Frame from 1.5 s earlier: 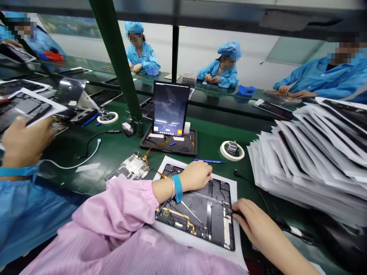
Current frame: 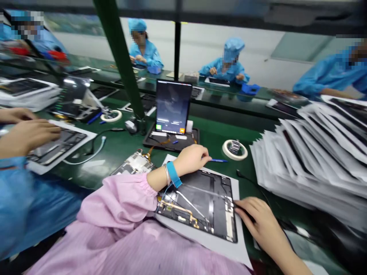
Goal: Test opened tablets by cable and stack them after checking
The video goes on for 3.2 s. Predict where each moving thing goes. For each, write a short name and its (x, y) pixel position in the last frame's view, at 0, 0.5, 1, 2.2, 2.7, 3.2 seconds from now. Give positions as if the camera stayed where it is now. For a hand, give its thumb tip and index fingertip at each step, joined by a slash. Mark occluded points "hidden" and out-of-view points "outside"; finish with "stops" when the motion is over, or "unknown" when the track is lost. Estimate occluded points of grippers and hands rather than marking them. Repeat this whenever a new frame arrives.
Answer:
opened tablet on white sheet: (198, 201) (198, 201) (198, 201) (198, 201) (191, 200) (187, 196)
black USB cable with straight plug: (237, 205) (236, 202) (236, 202) (237, 202) (237, 203) (269, 235)
black cable with angled plug: (239, 173) (239, 173) (239, 173) (239, 173) (239, 173) (242, 181)
left hand: (209, 157)/(205, 159) (157, 127)/(154, 124) (165, 131)/(166, 120) (175, 124)/(175, 110) (214, 176)/(209, 174) (211, 175)/(207, 174)
right hand: (236, 209)/(233, 203) (237, 208)/(233, 201) (237, 209)/(235, 201) (237, 209)/(235, 200) (238, 207)/(231, 205) (243, 184)/(236, 179)

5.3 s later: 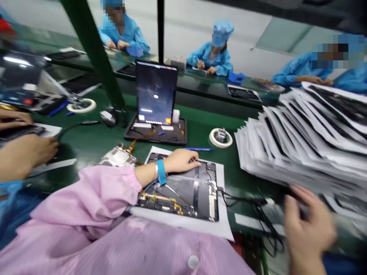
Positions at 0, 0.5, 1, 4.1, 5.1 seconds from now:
black USB cable with straight plug: (224, 196) (235, 184) (225, 194) (221, 199) (221, 199)
blue pen: (198, 149) (198, 149) (198, 149) (198, 149) (240, 161)
left hand: (200, 165)/(197, 163) (200, 165)/(195, 164) (200, 165)/(196, 164) (202, 165)/(198, 162) (138, 116)/(134, 116)
right hand: (288, 199)/(291, 186) (232, 181)/(231, 190) (224, 187)/(226, 187) (249, 198)/(245, 188) (220, 156)/(223, 155)

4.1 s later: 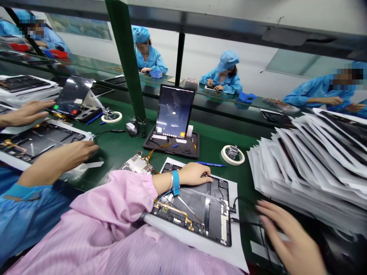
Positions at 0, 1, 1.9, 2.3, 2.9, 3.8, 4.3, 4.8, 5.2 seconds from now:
opened tablet on white sheet: (194, 204) (188, 204) (188, 202) (188, 202) (185, 202) (181, 187) (215, 125) stops
opened tablet on white sheet: (346, 126) (346, 126) (346, 126) (346, 126) (346, 126) (346, 126) (346, 126) (346, 126) outside
blue pen: (211, 164) (252, 181) (248, 200) (253, 198) (205, 161) stops
left hand: (213, 181)/(208, 177) (156, 129)/(153, 128) (195, 185)/(181, 180) (189, 185)/(181, 178) (175, 185)/(174, 186) (173, 137)/(171, 139) (178, 146)/(177, 148) (214, 172)/(213, 172) outside
right hand: (264, 223)/(258, 211) (232, 174)/(235, 173) (229, 194)/(231, 198) (230, 185)/(230, 189) (233, 130)/(237, 128) (218, 162)/(215, 161) (233, 117)/(235, 117) outside outside

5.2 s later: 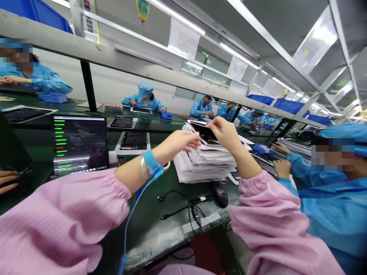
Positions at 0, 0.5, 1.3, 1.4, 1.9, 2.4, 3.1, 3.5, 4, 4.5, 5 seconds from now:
opened tablet on white sheet: (208, 133) (222, 134) (216, 132) (217, 132) (174, 163) (133, 224) (121, 228) stops
orange flex ribbon cable: hidden hidden hidden hidden hidden (65, 184) (79, 214) (78, 217) (79, 219) (68, 219) (86, 218)
left hand: (200, 134)/(201, 143) (209, 124)/(212, 119) (206, 131)/(206, 126) unknown
right hand: (209, 125)/(208, 127) (204, 139)/(205, 135) (204, 143)/(203, 142) (203, 143)/(202, 141) (208, 154)/(198, 154) (156, 204)/(158, 197) (101, 218)/(102, 217) (103, 216)/(104, 216) (103, 217)/(103, 217) (105, 214)/(105, 215) (107, 216)/(105, 217)

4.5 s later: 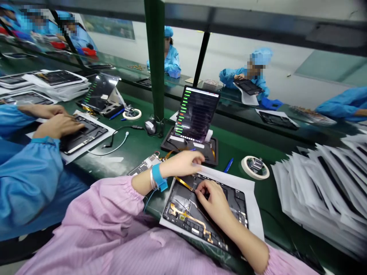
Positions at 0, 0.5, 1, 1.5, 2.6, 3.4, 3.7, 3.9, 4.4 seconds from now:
opened tablet on white sheet: (206, 212) (206, 212) (204, 211) (203, 215) (209, 221) (203, 218) (203, 218) (201, 215) (209, 216)
black USB cable with straight plug: hidden hidden (275, 251) (263, 239) (258, 239) (261, 241) (262, 242) (256, 240) (257, 234)
orange flex ribbon cable: (185, 183) (196, 194) (185, 186) stops
left hand: (199, 169)/(201, 162) (215, 158)/(213, 153) (229, 190)/(224, 186) (232, 193)/(226, 191) (238, 196)/(231, 194) (237, 197)/(230, 196) (235, 196)/(230, 196) (238, 197)/(232, 197) (174, 133)/(174, 127)
right hand: (198, 191)/(199, 193) (200, 195)/(199, 195) (273, 247)/(267, 237) (265, 242)/(254, 231) (259, 245)/(251, 233) (261, 244)/(254, 229) (258, 242)/(252, 227) (257, 242)/(251, 229) (254, 240)/(250, 227)

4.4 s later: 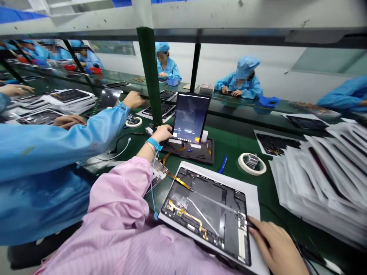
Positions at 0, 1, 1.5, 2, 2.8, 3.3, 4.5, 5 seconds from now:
opened tablet on white sheet: (208, 213) (208, 213) (208, 213) (208, 213) (205, 210) (200, 209) (199, 208) (206, 214)
black USB cable with straight plug: (252, 225) hidden hidden (254, 224) (256, 224) hidden (255, 241) (255, 241)
black cable with angled plug: hidden hidden hidden hidden hidden (266, 208) (252, 223) (252, 223)
left hand: (171, 135)/(171, 130) (185, 139)/(184, 125) (185, 138)/(183, 125) (190, 134)/(191, 120) (234, 188)/(226, 188) (232, 187)/(223, 190) stops

